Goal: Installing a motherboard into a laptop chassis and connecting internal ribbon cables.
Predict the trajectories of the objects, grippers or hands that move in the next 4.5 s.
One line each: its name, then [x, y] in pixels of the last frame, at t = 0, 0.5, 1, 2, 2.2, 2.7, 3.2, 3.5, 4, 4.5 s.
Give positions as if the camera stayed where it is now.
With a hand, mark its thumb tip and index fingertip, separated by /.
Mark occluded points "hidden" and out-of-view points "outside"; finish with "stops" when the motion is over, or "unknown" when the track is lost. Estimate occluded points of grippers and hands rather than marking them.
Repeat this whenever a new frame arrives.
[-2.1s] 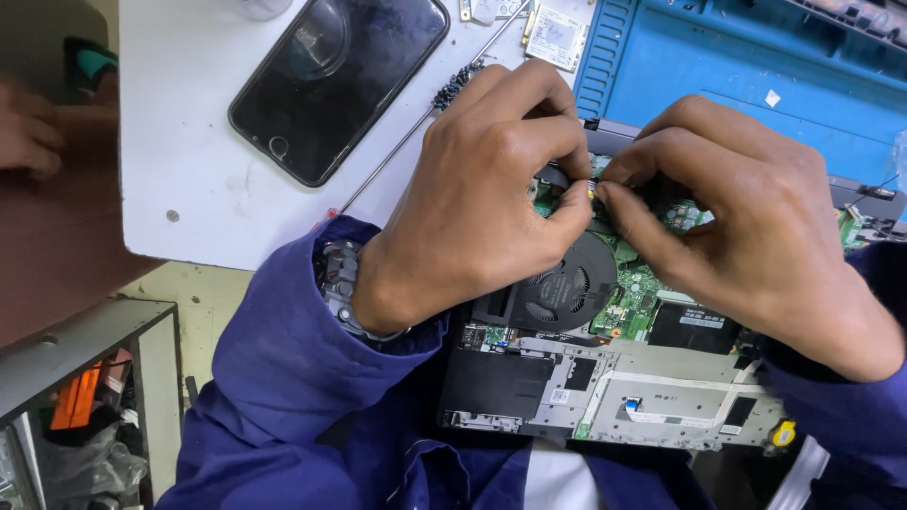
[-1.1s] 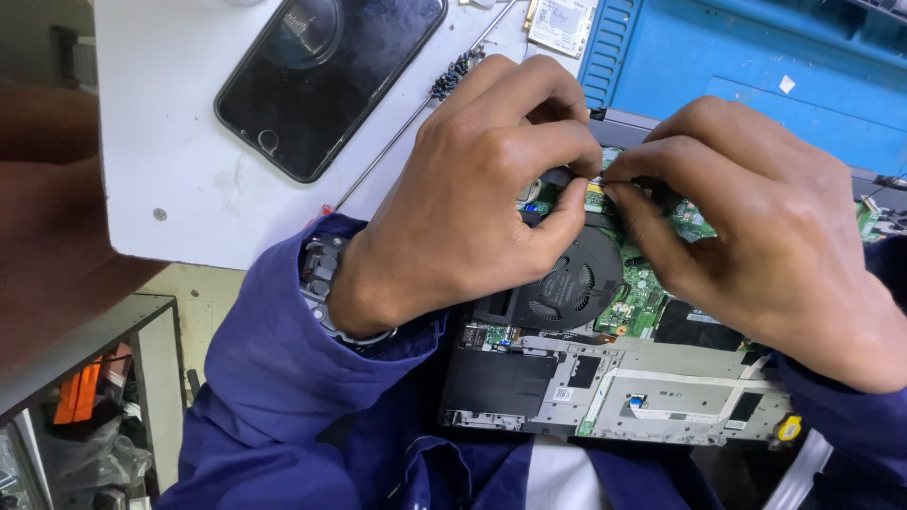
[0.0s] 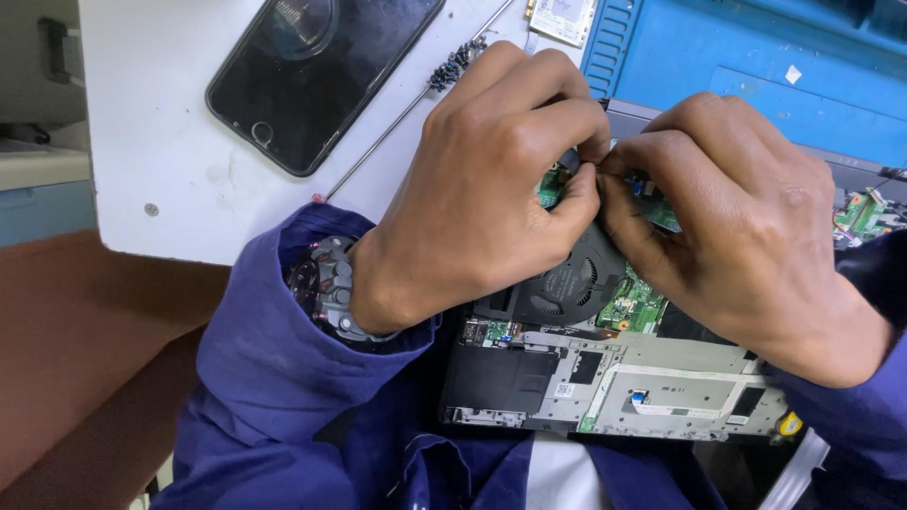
small ribbon cable with blue tab: hidden [607, 165] [610, 162] [609, 154] [615, 156] [620, 155] [621, 150] [621, 154] [614, 158] [608, 161]
left hand: [577, 160]/[589, 157] [582, 160]/[596, 158] [583, 162]/[589, 153] [591, 143]/[592, 146] [588, 144]/[606, 142] [596, 144]/[616, 128] [599, 145]/[616, 131] [587, 138]/[608, 139] [587, 136]/[586, 148] [597, 149]/[592, 150]
right hand: [610, 161]/[628, 163] [621, 163]/[630, 160] [628, 162]/[637, 159] [626, 172]/[625, 156] [626, 171]/[636, 157] [626, 172]/[637, 153] [630, 163]/[639, 153] [629, 174]/[637, 157] [630, 152]/[642, 153] [625, 170]/[632, 158]

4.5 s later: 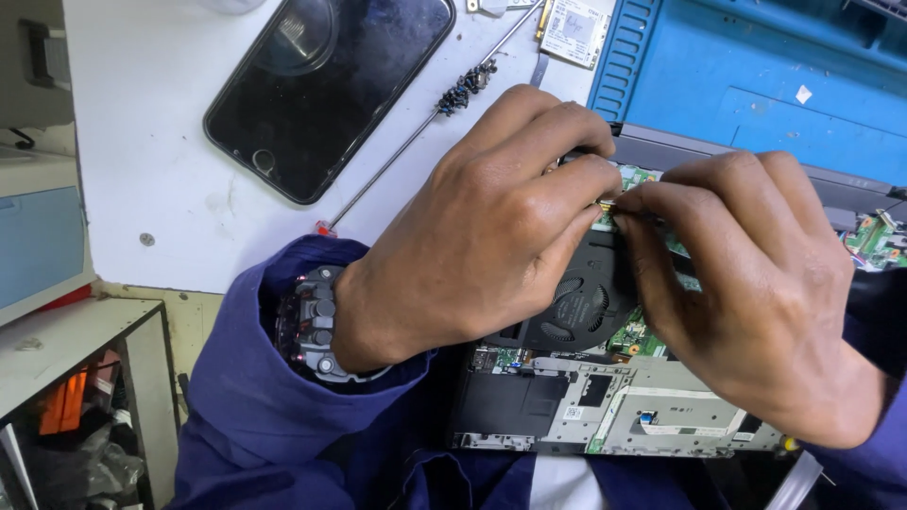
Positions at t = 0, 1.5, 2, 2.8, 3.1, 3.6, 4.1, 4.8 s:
small ribbon cable with blue tab: [616, 198] [649, 186] [651, 189] [667, 192] [668, 190] [662, 186] [655, 185] [628, 188]
left hand: [605, 189]/[601, 191] [611, 176]/[631, 180] [611, 177]/[640, 177] [620, 184]/[655, 183] [626, 183]/[668, 180] [631, 190]/[662, 177] [632, 184]/[655, 173] [619, 190]/[633, 174]
right hand: [632, 204]/[639, 192] [671, 195]/[671, 188] [693, 187]/[667, 185] [668, 202]/[677, 190] [671, 201]/[681, 191] [668, 199]/[675, 190] [668, 196]/[675, 192] [678, 207]/[642, 196]

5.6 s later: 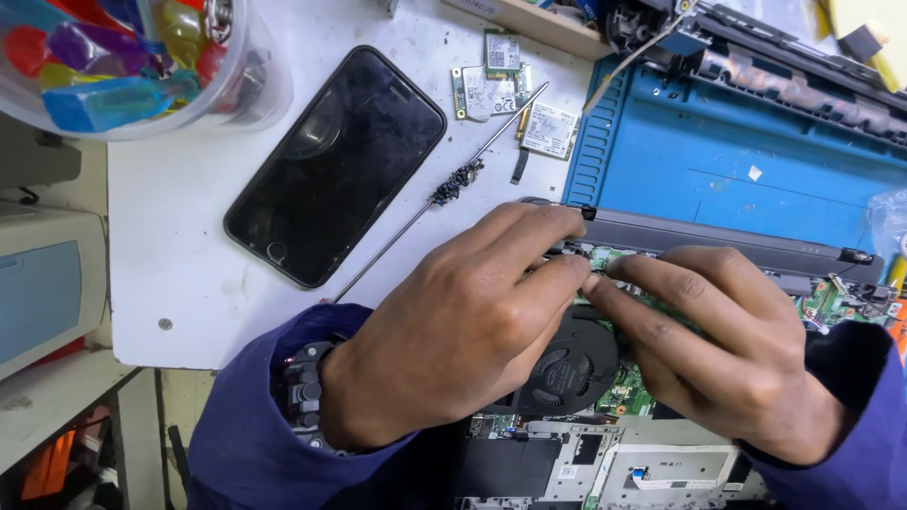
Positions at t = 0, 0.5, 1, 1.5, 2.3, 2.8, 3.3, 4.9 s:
small ribbon cable with blue tab: [588, 276] [641, 290] [656, 290] [634, 281] [636, 290] [622, 293] [632, 295] [618, 292]
black flat cable with gold connector: hidden hidden [602, 285] [592, 284] [575, 281] [576, 282] [594, 283] [572, 290]
left hand: [571, 284]/[578, 269] [585, 291]/[613, 269] [645, 283]/[648, 274] [645, 290]/[654, 272] [623, 288]/[641, 265] [605, 271]/[622, 273] [625, 290]/[631, 281] [615, 281]/[614, 284]
right hand: [640, 317]/[599, 283] [685, 303]/[672, 280] [728, 375]/[722, 338] [681, 296]/[644, 285] outside unknown

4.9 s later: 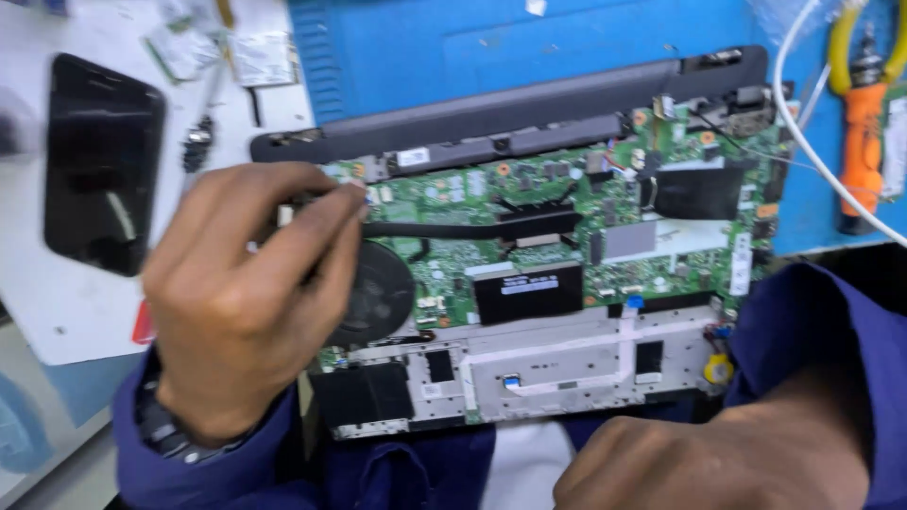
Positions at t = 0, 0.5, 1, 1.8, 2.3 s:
left hand: [361, 192]/[342, 196] [354, 193]/[353, 199] [351, 190]/[363, 199] [328, 220]/[348, 208] [316, 226]/[345, 214]

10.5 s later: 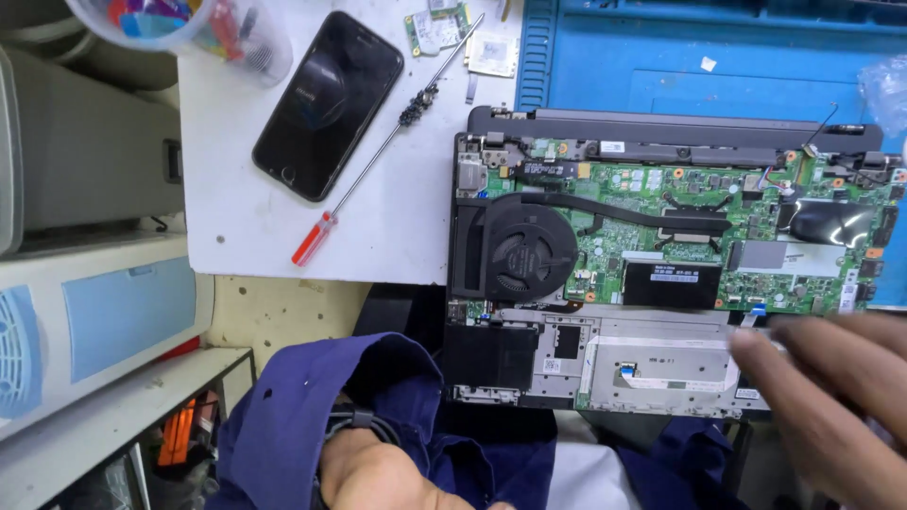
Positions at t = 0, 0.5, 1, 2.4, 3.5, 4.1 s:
black flat cable with gold connector: [547, 170] [547, 170] [547, 170] [577, 186] [586, 203] [583, 191]
right hand: [757, 452]/[729, 333] [628, 205]/[576, 179] [649, 193]/[621, 168] [685, 173]/[641, 196] [727, 303]/[698, 258] [707, 268]/[661, 230]

